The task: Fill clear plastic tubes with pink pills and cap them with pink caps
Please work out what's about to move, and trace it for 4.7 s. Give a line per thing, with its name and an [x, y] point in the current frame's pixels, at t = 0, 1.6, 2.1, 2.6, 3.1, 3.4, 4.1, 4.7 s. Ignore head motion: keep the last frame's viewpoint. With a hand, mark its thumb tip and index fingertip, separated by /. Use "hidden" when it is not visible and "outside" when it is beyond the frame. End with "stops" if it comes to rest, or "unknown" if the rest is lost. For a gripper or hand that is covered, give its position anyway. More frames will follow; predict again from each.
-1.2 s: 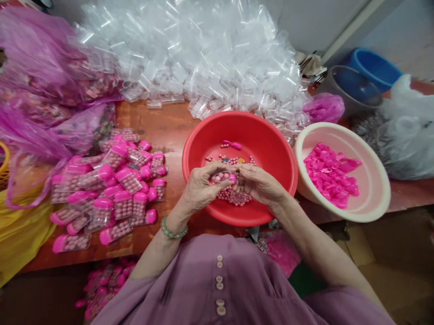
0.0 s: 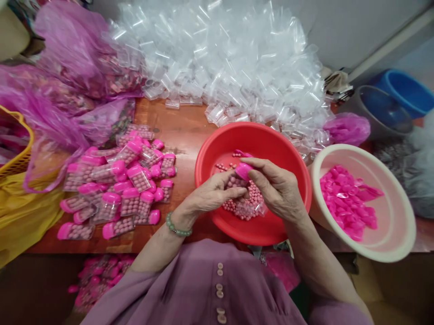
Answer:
clear plastic tube: [236, 181] [238, 212] [151, 178] [131, 161] stops
pink cap: [243, 171] [235, 194] [153, 166] [145, 158] stops
clear plastic tube: hidden hidden [242, 188] [240, 183] [235, 158] [232, 166] [228, 207] [229, 199]
red plastic basin: [253, 182] [253, 182] [253, 182] [253, 182] [251, 179] [250, 178] [247, 169] [254, 180]
left hand: [255, 191]/[247, 192] [245, 194]/[245, 213] [159, 170]/[162, 164] [207, 182]/[196, 161] [213, 187]/[201, 161] [212, 186]/[202, 161] [209, 173]/[199, 151] [232, 197]/[238, 190]
right hand: [249, 171]/[239, 161] [227, 218]/[234, 182] [245, 160]/[244, 158] [237, 191]/[238, 185] [237, 153]/[237, 152] [234, 164]/[235, 163] [223, 202]/[227, 201] [227, 193]/[225, 194]

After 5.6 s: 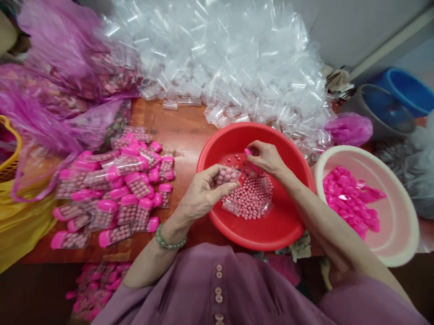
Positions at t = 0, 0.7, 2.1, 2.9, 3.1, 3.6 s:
clear plastic tube: [228, 175] [224, 177] [226, 183] [221, 184] [220, 184] [218, 187]
pink cap: [248, 153] [249, 178] [232, 170] [230, 171] [228, 170] [224, 167]
left hand: [240, 184]/[235, 177] [242, 188]/[235, 173] [236, 191]/[245, 184] [233, 192]/[246, 185] [232, 192]/[243, 183] [228, 196]/[240, 180]
right hand: [247, 153]/[245, 151] [255, 178]/[248, 166] [238, 172]/[232, 164] [238, 171]/[231, 163] [245, 163]/[237, 160] [228, 166]/[227, 157]

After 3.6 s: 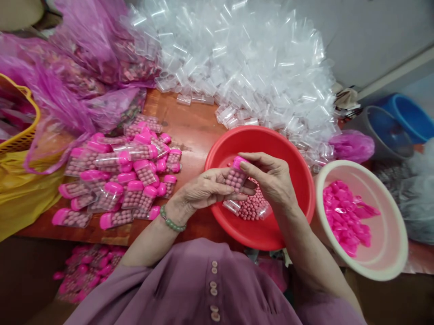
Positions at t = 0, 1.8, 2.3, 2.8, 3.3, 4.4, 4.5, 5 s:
clear plastic tube: [235, 178] [241, 179] [178, 168] [115, 157] stops
pink cap: [239, 162] [244, 167] [189, 149] [122, 142] hidden hidden hidden hidden
clear plastic tube: [231, 205] [231, 205] [231, 205] [240, 181] [255, 163] [240, 195] [234, 206] [229, 205]
left hand: [237, 191]/[249, 178] [241, 148]/[250, 166] [209, 143]/[214, 151] [201, 170]/[186, 142] [230, 185]/[226, 167] [234, 176]/[236, 156] [236, 173]/[237, 158] [225, 171]/[226, 157]
right hand: [239, 164]/[239, 155] [231, 186]/[240, 155] [233, 200]/[232, 191] [238, 177]/[235, 179] [257, 163]/[256, 158] [241, 199]/[239, 204] [238, 209]/[232, 211] [230, 216]/[220, 203]

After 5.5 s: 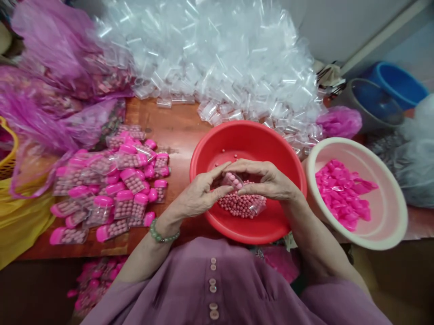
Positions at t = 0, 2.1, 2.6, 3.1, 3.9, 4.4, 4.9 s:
clear plastic tube: [232, 181] [240, 181] [243, 182] [244, 187] [232, 184] [227, 179] [223, 180]
pink cap: hidden hidden hidden [368, 185] [277, 173] [259, 170] [239, 177]
left hand: [235, 188]/[240, 165] [248, 187]/[249, 177] [247, 188]/[252, 168] [250, 191]/[255, 179] [239, 194]/[247, 172] [243, 190]/[240, 174] [241, 191]/[239, 178]

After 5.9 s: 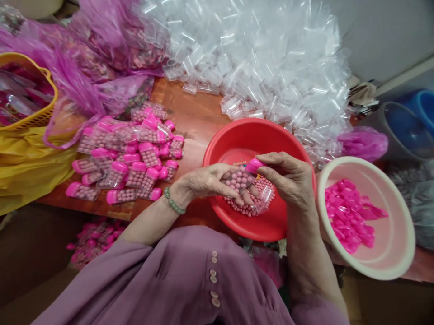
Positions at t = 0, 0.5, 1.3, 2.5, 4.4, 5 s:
clear plastic tube: [239, 179] [239, 178] [244, 166] [239, 166] [276, 153] [245, 171]
pink cap: [254, 165] [253, 164] [252, 158] [247, 159] [292, 142] [252, 156]
left hand: [243, 199]/[257, 187] [239, 196]/[257, 182] [252, 171]/[257, 173] [253, 168]/[249, 174] [240, 139]/[250, 151] [240, 137]/[258, 162]
right hand: [255, 169]/[256, 159] [255, 170]/[253, 164] [255, 158]/[255, 152] [241, 174]/[246, 158] [246, 164]/[270, 134] [241, 174]/[262, 144]

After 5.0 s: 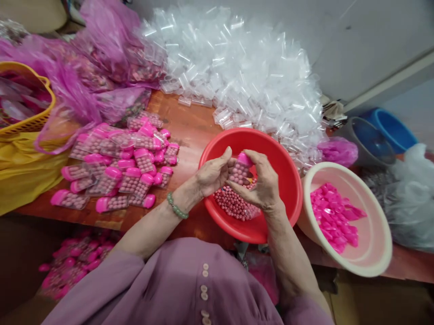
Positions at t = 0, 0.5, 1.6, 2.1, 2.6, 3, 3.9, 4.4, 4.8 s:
clear plastic tube: [239, 173] hidden [232, 181] [164, 164] [173, 170] [178, 173] [165, 171] [170, 147] [173, 132]
pink cap: [245, 160] hidden [235, 168] [164, 152] [114, 136] [178, 158] [163, 157] [164, 140] [164, 130]
left hand: [234, 143]/[250, 165] [221, 146]/[236, 163] [229, 154]/[239, 173] [163, 147]/[190, 149] [101, 127]/[120, 128] [170, 145]/[194, 161] [164, 154]/[185, 160] [148, 122]/[140, 114] [212, 174]/[222, 165]

